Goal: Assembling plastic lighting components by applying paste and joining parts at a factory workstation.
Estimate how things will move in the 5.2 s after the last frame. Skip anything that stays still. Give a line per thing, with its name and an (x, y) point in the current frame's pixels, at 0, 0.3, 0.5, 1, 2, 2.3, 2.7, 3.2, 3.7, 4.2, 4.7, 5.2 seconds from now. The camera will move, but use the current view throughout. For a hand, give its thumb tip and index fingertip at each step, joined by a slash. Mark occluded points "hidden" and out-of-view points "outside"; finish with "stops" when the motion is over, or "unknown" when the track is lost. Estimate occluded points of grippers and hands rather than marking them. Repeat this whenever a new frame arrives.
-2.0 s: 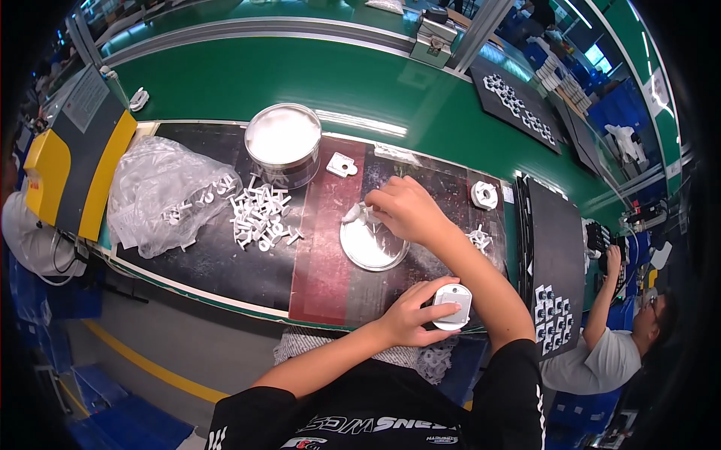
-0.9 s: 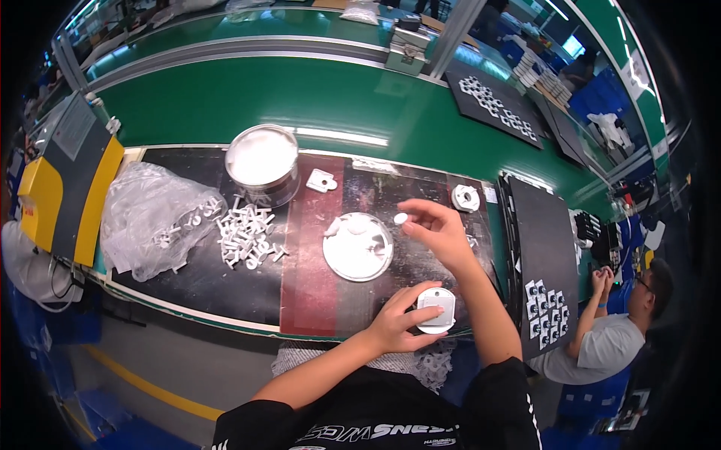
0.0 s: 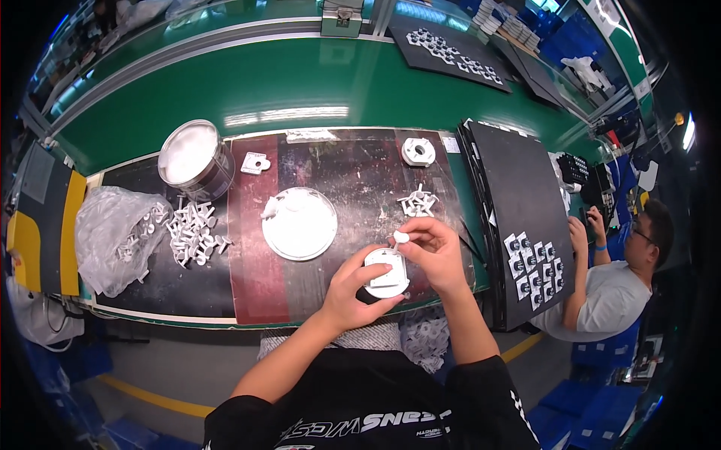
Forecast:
white round base with square plate assembly: (385, 272) (391, 274) (390, 274) (388, 275) (388, 281) (387, 281) (388, 282) (390, 277) (393, 92) (394, 87) (457, 116) (457, 116)
white plastic pin with round head: (401, 237) (408, 233) (401, 235) (395, 235) (390, 251) (387, 258) (387, 260) (391, 252) (390, 76) (417, 84) (458, 99) (458, 99)
white round plastic base with center hole: (418, 152) (418, 152) (418, 152) (418, 152) (418, 152) (418, 152) (418, 152) (418, 152) (418, 152) (418, 152) (410, 147) (371, 268)
left hand: (397, 298)/(387, 265) (398, 299)/(389, 267) (398, 301)/(390, 268) (397, 302)/(390, 269) (399, 306)/(394, 272) (399, 308)/(394, 273) (401, 309)/(398, 276) (396, 304)/(382, 265) (362, 125)/(334, 84) (356, 120)/(345, 71) (409, 168)/(402, 137) (348, 265)/(383, 257)
right hand: (400, 248)/(399, 229) (396, 246)/(397, 226) (393, 248)/(394, 228) (393, 249)/(393, 230) (402, 255)/(397, 244) (406, 255)/(392, 252) (406, 257)/(390, 253) (409, 246)/(401, 240) (400, 250)/(392, 245) (392, 252)/(384, 247) (393, 249)/(386, 245) (508, 278)/(518, 269)

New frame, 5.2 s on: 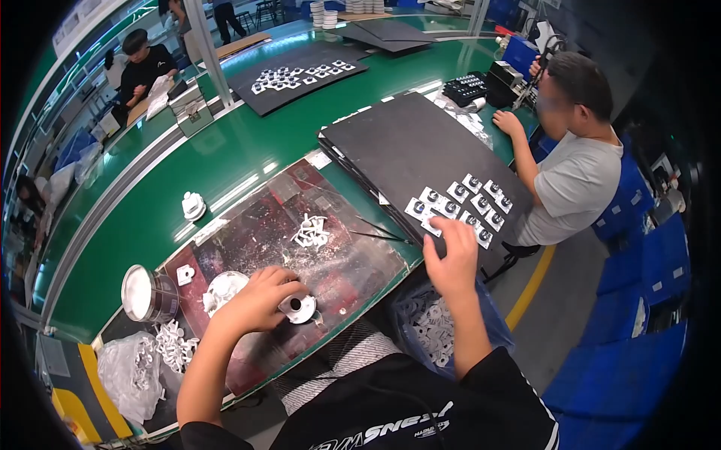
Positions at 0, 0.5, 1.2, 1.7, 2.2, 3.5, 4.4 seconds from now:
white square plate with lens: (431, 225) (419, 224) (391, 250) (332, 319) (323, 323) (301, 301) (302, 299)
left hand: (283, 313)/(304, 292) (322, 331)/(328, 311) (349, 333)/(348, 314) (344, 338)/(320, 308) (325, 341)/(310, 312) (320, 311)/(287, 279) (321, 309)/(287, 281)
right hand: (427, 240)/(429, 227) (428, 233)/(427, 220) (394, 261)/(391, 234) (343, 329)/(333, 286) (343, 332)/(325, 320) (316, 311)/(304, 299) (318, 307)/(306, 299)

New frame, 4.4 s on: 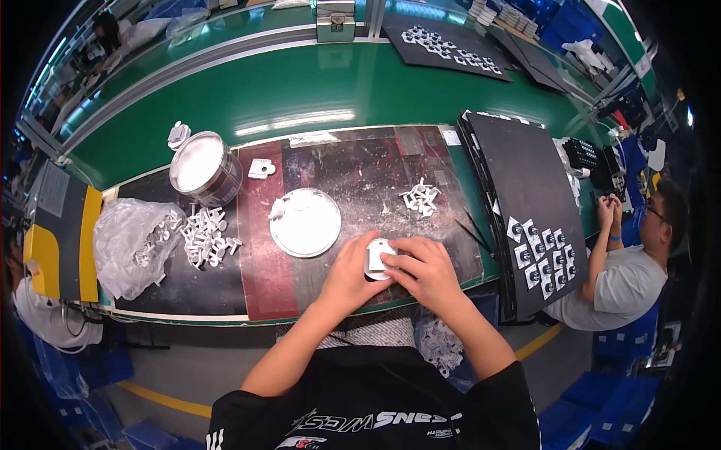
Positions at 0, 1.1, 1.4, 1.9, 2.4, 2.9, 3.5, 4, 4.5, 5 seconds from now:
white round plastic base with center hole: (379, 263) (379, 265) (383, 267) (386, 272) (388, 275) (388, 277) (393, 277) stops
white square plate with lens: (381, 256) (382, 258) (385, 261) (390, 267) (392, 271) (395, 271) (400, 272) stops
white plastic pin with round head: hidden hidden hidden hidden (405, 238) (402, 237) (330, 199) hidden hidden hidden
left hand: (389, 275)/(376, 232) (386, 281)/(375, 239) (390, 284)/(379, 240) (393, 289)/(385, 245) (396, 293)/(388, 249) (400, 295)/(391, 249) (401, 293)/(394, 248) stops
right hand: (392, 273)/(388, 259) (389, 279)/(391, 259) (407, 263)/(408, 243) (434, 222)/(429, 211) (410, 237)/(413, 234) (412, 238)/(406, 231) (337, 202)/(336, 193) (325, 207)/(321, 202) stops

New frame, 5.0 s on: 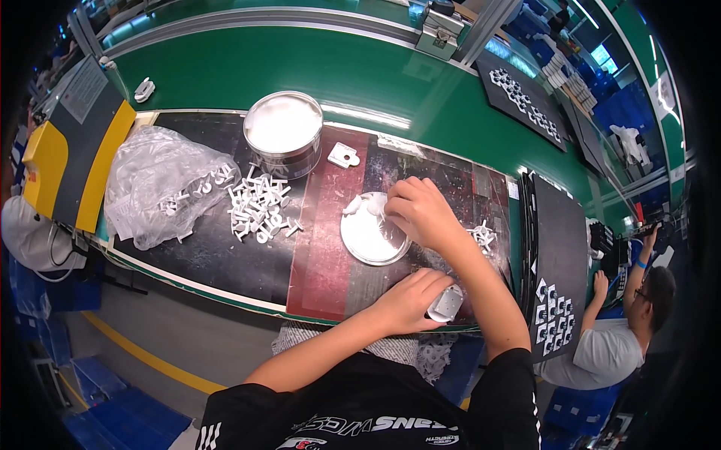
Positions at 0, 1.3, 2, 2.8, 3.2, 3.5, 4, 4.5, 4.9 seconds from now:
white round plastic base with center hole: (444, 306) (442, 305) (434, 300) (431, 301) (431, 302) (432, 303) (431, 304) stops
white square plate with lens: (448, 303) (446, 301) (438, 294) (437, 289) (437, 290) (437, 291) stops
white plastic pin with round head: hidden (395, 212) (473, 255) (453, 258) (453, 259) (452, 259) (451, 265) (455, 269) (452, 272)
left hand: (441, 320)/(453, 281) (441, 318)/(452, 279) (436, 320)/(441, 275) (439, 320)/(437, 277) stops
right hand: (394, 218)/(394, 215) (401, 217)/(403, 205) (473, 264)/(474, 248) (451, 266)/(456, 255) (451, 266)/(455, 255) (450, 267)/(455, 257) (449, 271)/(453, 260) (450, 275)/(455, 264) (449, 278)/(453, 266)

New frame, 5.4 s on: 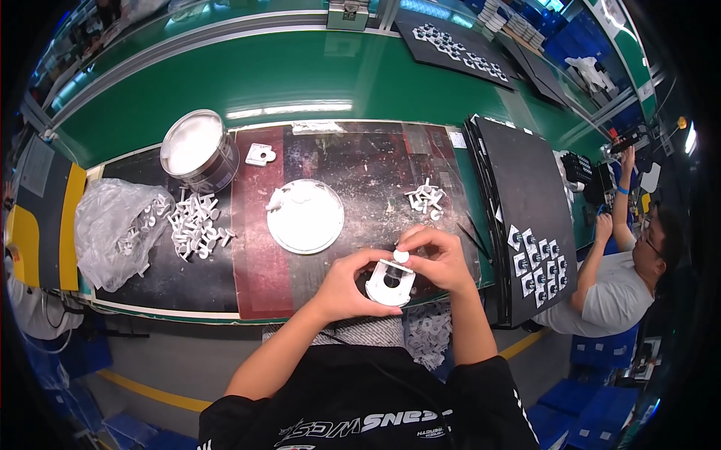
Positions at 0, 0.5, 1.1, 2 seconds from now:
right hand: (402, 263)/(402, 251) (408, 264)/(403, 252) (404, 293)/(418, 255) (403, 290)/(419, 260)

